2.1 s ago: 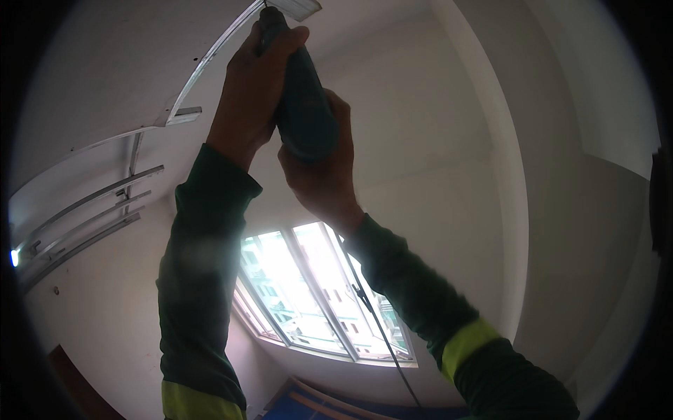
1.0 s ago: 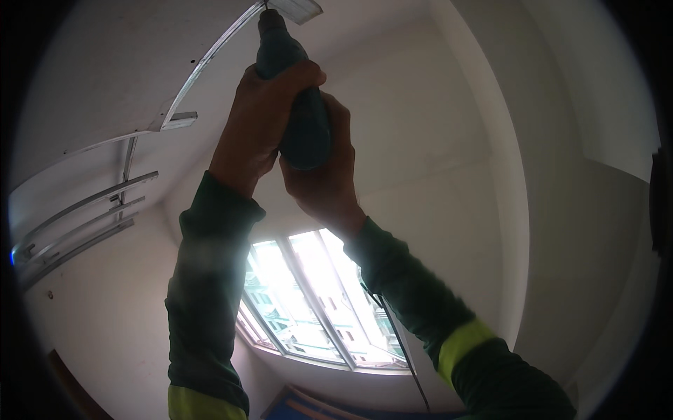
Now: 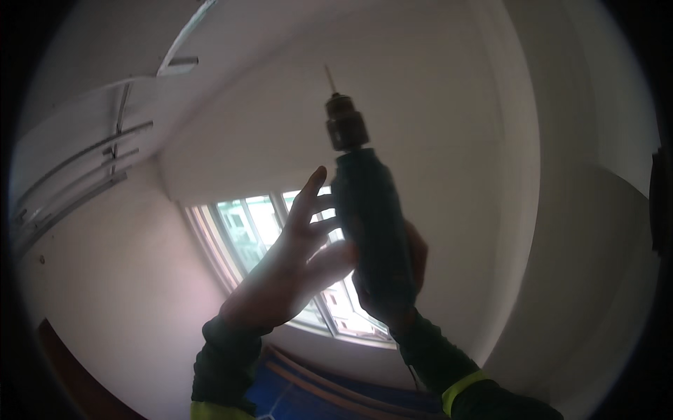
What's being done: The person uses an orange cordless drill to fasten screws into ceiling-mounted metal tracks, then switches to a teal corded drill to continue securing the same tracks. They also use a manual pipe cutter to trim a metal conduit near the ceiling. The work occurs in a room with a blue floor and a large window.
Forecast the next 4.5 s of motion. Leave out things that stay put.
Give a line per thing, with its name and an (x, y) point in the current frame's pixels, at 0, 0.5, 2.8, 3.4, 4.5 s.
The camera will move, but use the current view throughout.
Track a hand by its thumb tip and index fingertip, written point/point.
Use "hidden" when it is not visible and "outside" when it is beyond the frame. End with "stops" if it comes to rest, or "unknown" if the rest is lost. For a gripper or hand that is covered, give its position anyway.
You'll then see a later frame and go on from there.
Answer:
teal corded drill: (370, 215) (459, 328) (332, 309) (263, 194) (196, 129)
left hand: (357, 253)/(322, 176) outside (231, 414)/(233, 416) (81, 204)/(74, 179) (143, 60)/(136, 57)
right hand: (350, 262)/(400, 220) (461, 354)/(459, 340) (328, 336)/(329, 326) (246, 238)/(249, 219) (178, 161)/(186, 150)

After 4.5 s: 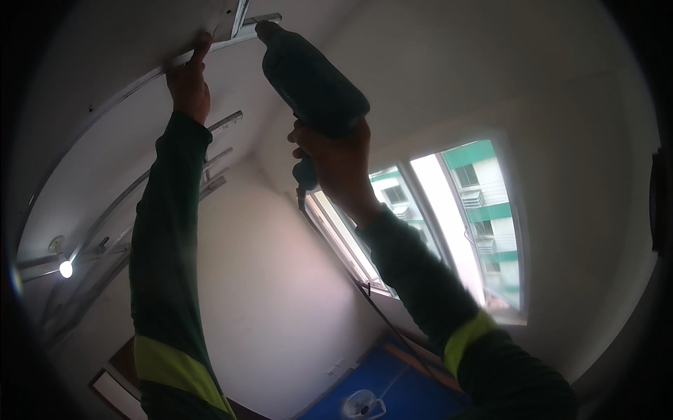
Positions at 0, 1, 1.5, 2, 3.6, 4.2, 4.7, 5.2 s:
teal corded drill: (313, 84) (279, 99) (274, 101) (268, 102) (430, 296) outside outside outside
left hand: (205, 35)/(194, 40) (188, 45)/(179, 40) (189, 41)/(176, 39) (188, 38)/(175, 37) unknown
right hand: (295, 131)/(304, 115) (269, 139)/(279, 121) (265, 138)/(274, 124) (255, 149)/(271, 120) (429, 335)/(418, 320) outside outside outside

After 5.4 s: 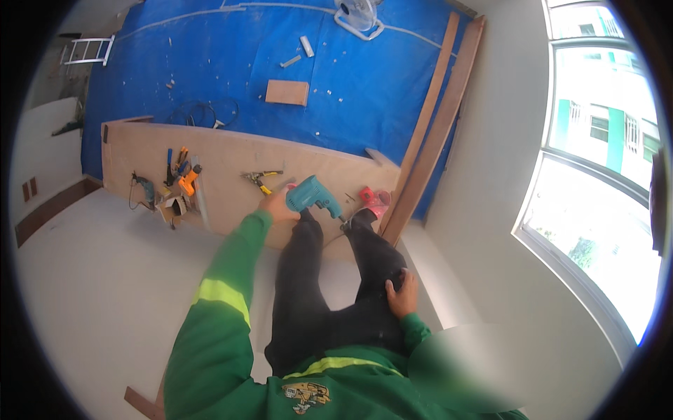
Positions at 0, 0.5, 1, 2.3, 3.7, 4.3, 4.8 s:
teal corded drill: (308, 193) (273, 162) (268, 156) stops
left hand: (298, 217)/(290, 191) (265, 179)/(260, 165) (257, 169)/(253, 153) (282, 300)/(282, 290) (196, 271)/(201, 266) (197, 287)/(202, 285) (177, 282)/(183, 279)
right hand: (390, 283)/(405, 269) (401, 291)/(419, 272) (405, 290)/(425, 271) (373, 268)/(382, 255) (293, 258)/(302, 244) (208, 245)/(215, 227) (196, 201)/(204, 188)

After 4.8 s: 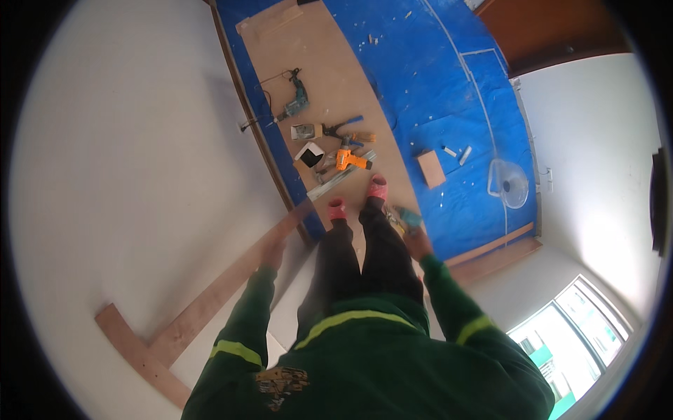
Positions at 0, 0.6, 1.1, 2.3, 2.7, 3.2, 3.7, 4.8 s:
black hand riveter with blue handles: (336, 129) (336, 129) (336, 129) (336, 129) (336, 129) (336, 129) (336, 129) (354, 111)
left hand: (282, 238)/(282, 235) (299, 131)/(301, 129) (303, 136)/(297, 133) (298, 134)/(296, 129) (297, 134)/(296, 129) (299, 134)/(300, 130) (297, 131)/(300, 127) (284, 142)/(286, 140)
right hand: (404, 236)/(410, 231) (400, 232)/(412, 217) (398, 233)/(412, 218) (397, 229)/(412, 217) (400, 230)/(410, 213) (399, 230)/(410, 213) (401, 203)/(406, 189) (361, 116)/(362, 107)

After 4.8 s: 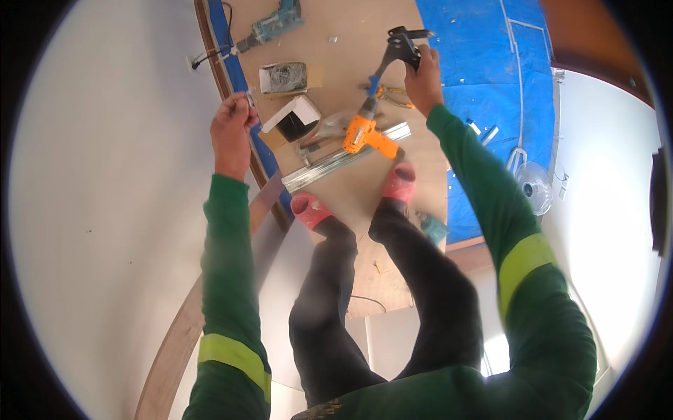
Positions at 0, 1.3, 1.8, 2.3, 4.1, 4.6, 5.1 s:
black hand riveter with blue handles: (397, 52) outside outside outside outside outside outside
left hand: (242, 100)/(247, 96) (459, 409)/(479, 385) (343, 366)/(356, 341) (355, 344)/(355, 340) (445, 382)/(440, 380) (434, 400)/(428, 400) outside
right hand: (407, 66)/(413, 50) outside outside/(487, 416) outside outside outside outside

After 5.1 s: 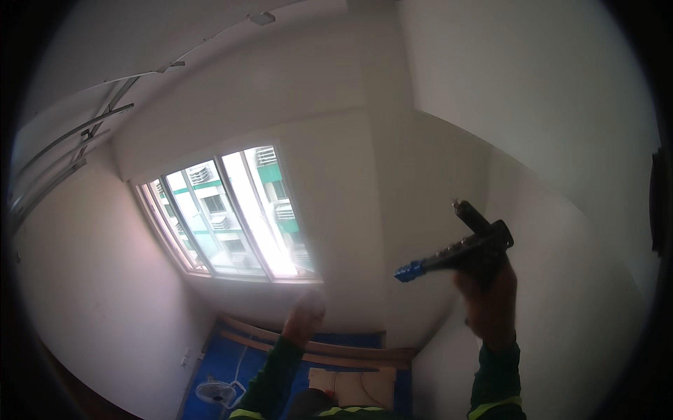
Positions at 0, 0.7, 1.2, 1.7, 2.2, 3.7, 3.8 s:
black hand riveter with blue handles: (473, 252) (383, 283) (358, 277) (333, 258) (341, 259) (363, 268) (364, 267)
left hand: (320, 300)/(322, 303) (325, 325)/(329, 329) (291, 310)/(292, 316) (289, 243)/(294, 247) (304, 225)/(311, 229) (337, 284)/(339, 278) (337, 283)/(339, 277)
right hand: (450, 274)/(464, 246) (378, 294)/(382, 285) (353, 284)/(356, 279) (329, 267)/(330, 259) (334, 269)/(336, 262) (362, 268)/(361, 272) (363, 267)/(362, 270)

